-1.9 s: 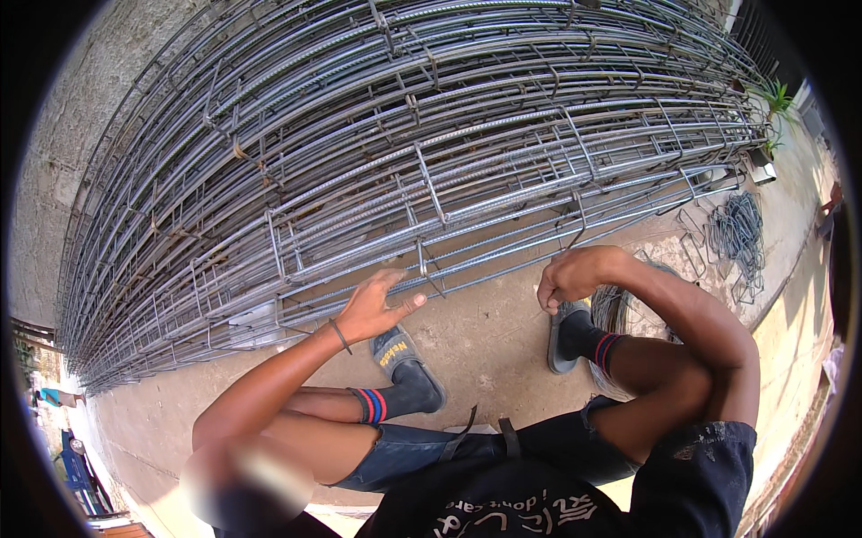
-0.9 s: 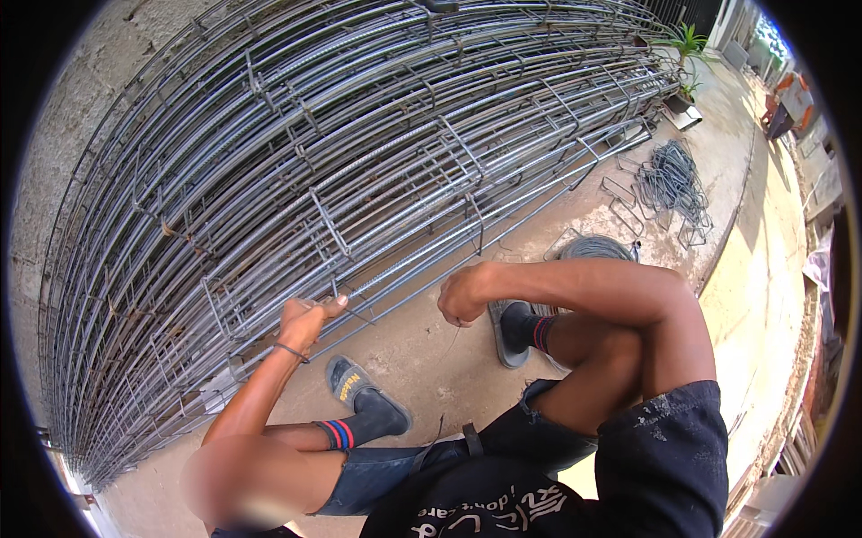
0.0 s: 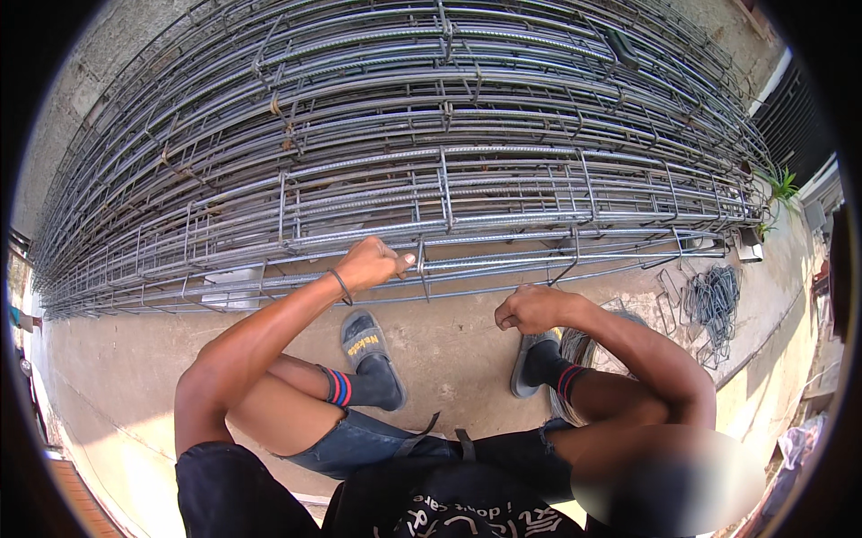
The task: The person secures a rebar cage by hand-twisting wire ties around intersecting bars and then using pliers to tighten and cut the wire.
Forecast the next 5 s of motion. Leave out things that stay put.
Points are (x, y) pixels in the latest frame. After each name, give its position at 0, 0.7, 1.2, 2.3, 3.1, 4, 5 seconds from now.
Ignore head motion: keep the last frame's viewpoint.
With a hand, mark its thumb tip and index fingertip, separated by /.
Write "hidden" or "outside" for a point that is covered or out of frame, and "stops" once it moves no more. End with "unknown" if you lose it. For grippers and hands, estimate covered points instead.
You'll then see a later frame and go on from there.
short piece of tie wire: hidden hidden (718, 257) (408, 290) (504, 355) (486, 248) (441, 315)
left hand: (417, 259)/(398, 276) (429, 261)/(408, 264) (416, 260)/(395, 267) (384, 222)/(401, 220) (292, 209)/(308, 202) (474, 257)/(483, 255) (409, 238)/(415, 237)
right hand: (514, 326)/(509, 328) (652, 199)/(624, 169) (716, 275)/(700, 243) (420, 306)/(405, 310) (509, 360)/(501, 347) (494, 250)/(490, 236) (462, 311)/(441, 341)

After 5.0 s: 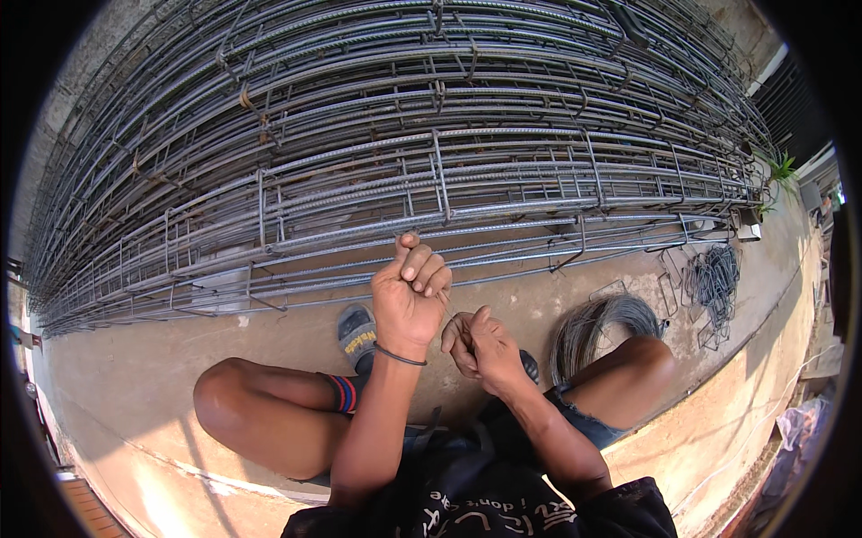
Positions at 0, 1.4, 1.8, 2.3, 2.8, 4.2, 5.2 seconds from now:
short piece of tie wire: (442, 320) (425, 350) (459, 303) (464, 284) (442, 284) (418, 262) (411, 266)
left hand: (403, 236)/(410, 236) (398, 263)/(410, 276) (434, 276)/(436, 288) (404, 269)/(401, 267) (406, 266)/(392, 266) (414, 260)/(416, 254) (406, 277)/(407, 249)
right hand: (464, 315)/(443, 347) (442, 376)/(444, 370) (475, 315)/(465, 312) (477, 303)/(472, 302) (463, 306)/(461, 296) (422, 273)/(423, 263) (413, 279)/(416, 270)

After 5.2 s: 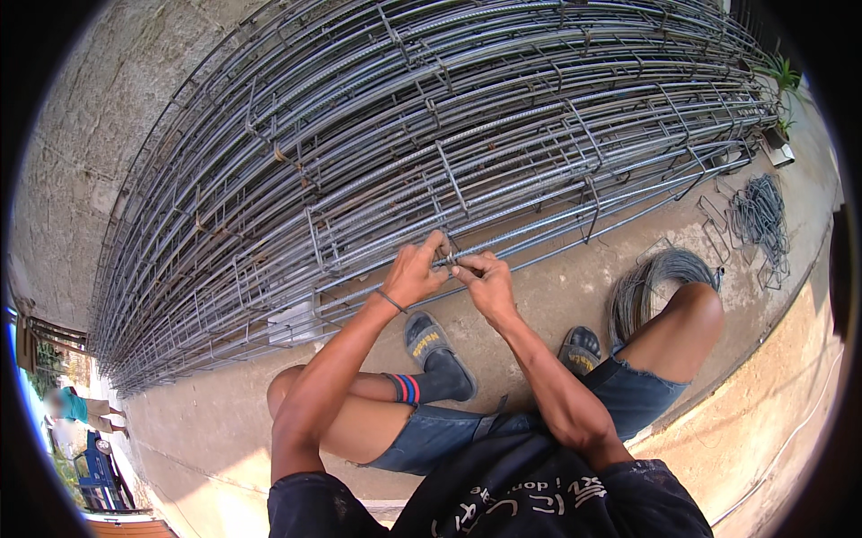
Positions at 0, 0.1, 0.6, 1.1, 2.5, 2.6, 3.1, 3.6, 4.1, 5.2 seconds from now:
left hand: (447, 271)/(442, 246) (443, 266)/(437, 243) (440, 247)/(419, 240) (438, 248)/(419, 240) (447, 267)/(431, 246) (444, 265)/(444, 256) (437, 247)/(433, 242) (428, 271)/(426, 268) (458, 290)/(458, 278) (435, 276)/(447, 275)
right hand: (455, 272)/(457, 265) (453, 270)/(455, 263) (447, 269)/(458, 261) (446, 267)/(457, 268) (449, 256)/(458, 259) (449, 254)/(460, 265) (453, 256)/(437, 269) (458, 265)/(454, 275) (465, 250)/(468, 276) (438, 266)/(444, 268)

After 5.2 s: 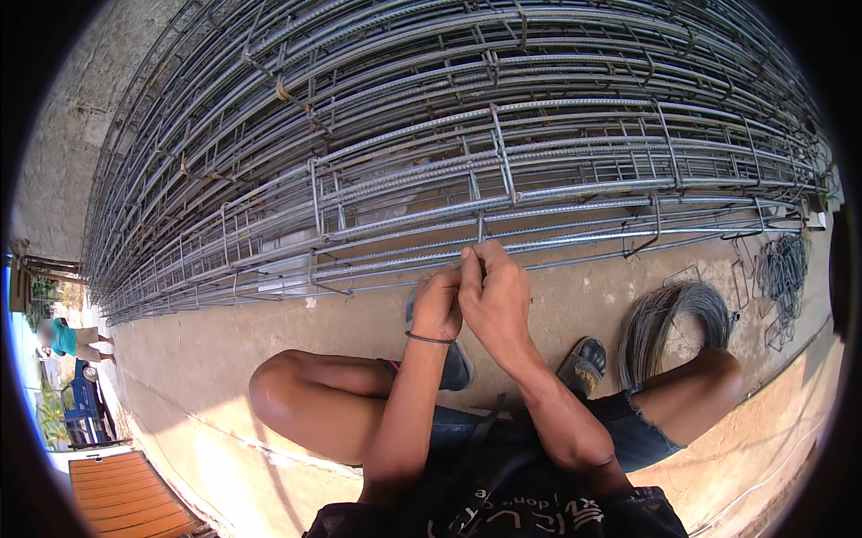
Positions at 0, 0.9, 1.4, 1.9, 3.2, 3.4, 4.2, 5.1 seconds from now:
short piece of tie wire: (480, 242) (501, 268) (488, 258) stops
pliers with grey and yellow handles: (733, 324) (733, 324) (733, 324) (725, 331) (784, 260) (531, 302) (501, 304) (501, 298)
left hand: (455, 262)/(469, 264) (476, 264)/(489, 262) (474, 253)/(468, 269) (454, 256)/(450, 280) (491, 300)/(492, 275) (496, 314)/(523, 293) (492, 309)/(507, 301) (495, 306)/(505, 295)
right hand: (465, 261)/(471, 264) (523, 271)/(523, 275) (755, 325)/(751, 325) (720, 339)/(721, 347) (797, 319)/(782, 314) (578, 331)/(569, 343) (536, 328)/(525, 345) (535, 321)/(526, 335)

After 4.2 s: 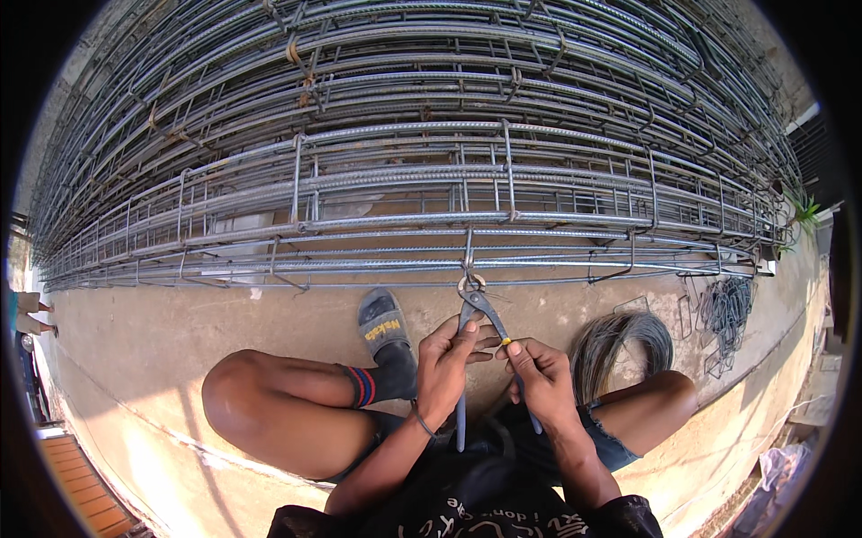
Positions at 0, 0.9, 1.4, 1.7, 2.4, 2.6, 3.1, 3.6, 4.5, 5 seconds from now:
pliers with grey and yellow handles: (478, 317) (476, 312) (477, 311) (481, 308) (480, 311) (478, 312) (484, 320) (496, 315) (470, 308) (477, 317)
left hand: (473, 323)/(485, 315) (474, 319)/(481, 309) (475, 320)/(484, 311) (473, 317)/(482, 309) (500, 302)/(509, 315) (500, 295)/(501, 312) (505, 306)/(511, 313) (514, 291)/(506, 313) (496, 305)/(491, 306) (499, 303)/(496, 321)
right hand: (515, 345)/(501, 360) (512, 337)/(500, 350) (511, 340)/(499, 352) (514, 334)/(503, 346) (510, 340)/(498, 357) (496, 374)/(468, 391) (484, 394)/(490, 381) (524, 377)/(548, 357) (456, 363)/(480, 351) (475, 381)/(504, 371)

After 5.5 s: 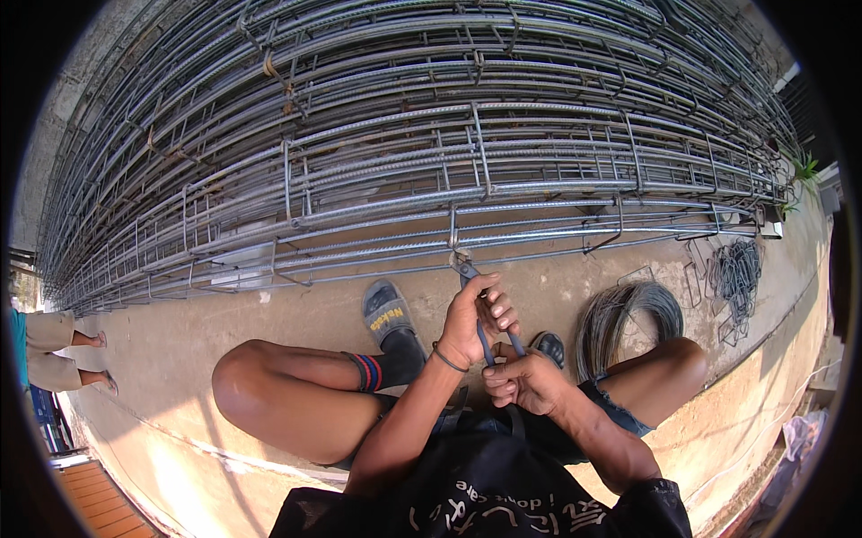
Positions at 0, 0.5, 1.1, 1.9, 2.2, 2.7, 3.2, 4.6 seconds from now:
pliers with grey and yellow handles: (477, 289) (478, 289) (482, 294) (481, 289) (474, 290) (478, 291) (473, 288) (512, 295)
left hand: (491, 273)/(487, 297) (500, 277)/(499, 298) (499, 277)/(501, 284) (491, 266)/(510, 270) (494, 281)/(492, 298) (498, 276)/(500, 288) (489, 278)/(487, 297) (519, 279)/(523, 273)
right hand: (488, 376)/(489, 366) (496, 360)/(520, 335) (502, 371)/(509, 353) (496, 365)/(518, 341) (495, 375)/(521, 348) (495, 364)/(522, 331) (492, 377)/(494, 372) (504, 366)/(519, 353)

